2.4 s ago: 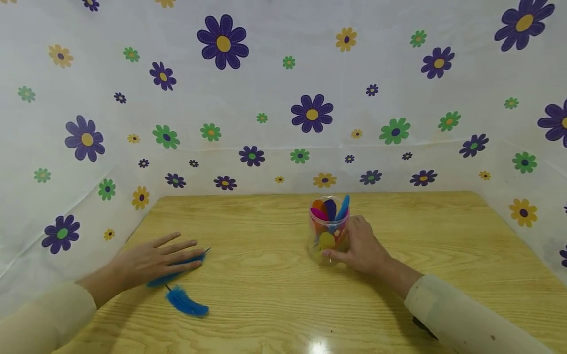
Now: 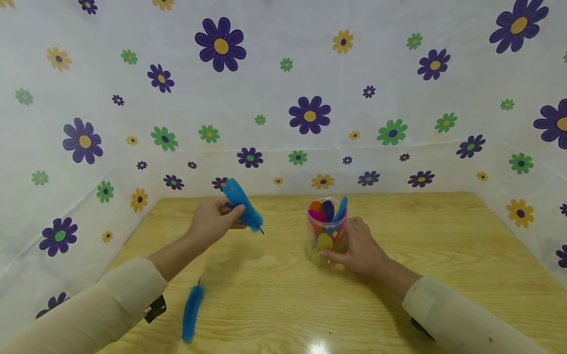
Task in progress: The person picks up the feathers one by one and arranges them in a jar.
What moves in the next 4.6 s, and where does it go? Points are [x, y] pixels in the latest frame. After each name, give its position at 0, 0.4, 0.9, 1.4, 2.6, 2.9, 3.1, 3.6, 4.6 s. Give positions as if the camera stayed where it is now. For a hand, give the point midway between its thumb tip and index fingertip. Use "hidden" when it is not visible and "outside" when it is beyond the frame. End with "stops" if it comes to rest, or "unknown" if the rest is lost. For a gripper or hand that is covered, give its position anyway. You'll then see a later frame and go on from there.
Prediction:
long blue feather: [243, 205] [260, 194] [286, 182] [305, 186] [320, 169] [325, 194] [331, 213] stops
left hand: [239, 206] [253, 193] [276, 178] [292, 175] [307, 159] [315, 179] [318, 186] [300, 188] [240, 253]

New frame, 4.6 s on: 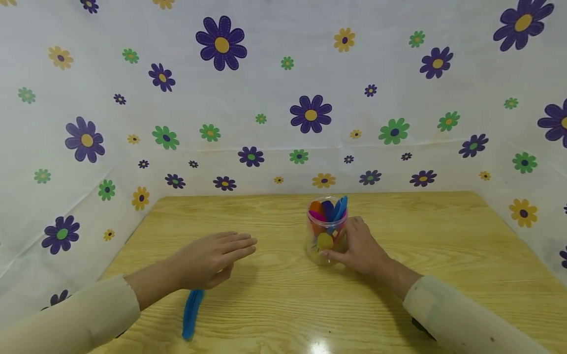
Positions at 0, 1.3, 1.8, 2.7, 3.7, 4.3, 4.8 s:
short curved blue feather: [190, 311] [193, 313] [197, 307] [228, 263] [245, 225] [251, 209] [255, 217]
left hand: [240, 252] [205, 296] [209, 289] [235, 251] [249, 215] [256, 202] [255, 200]

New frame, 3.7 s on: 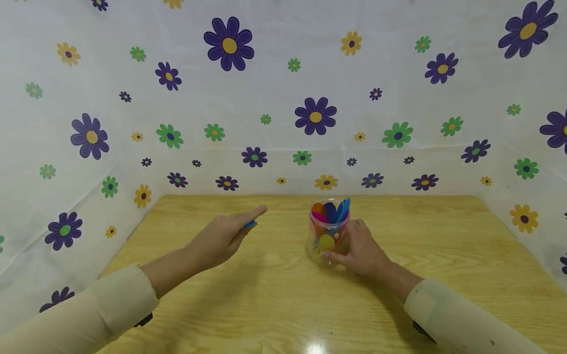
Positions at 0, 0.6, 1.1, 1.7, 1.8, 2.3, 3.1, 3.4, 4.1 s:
short curved blue feather: [250, 225] [256, 209] [259, 218] [284, 202] [288, 200] [311, 183] [329, 204] [328, 217] [320, 225]
left hand: [253, 215] [260, 202] [259, 200] [282, 186] [286, 183] [304, 169] [326, 185] [327, 199] [310, 193]

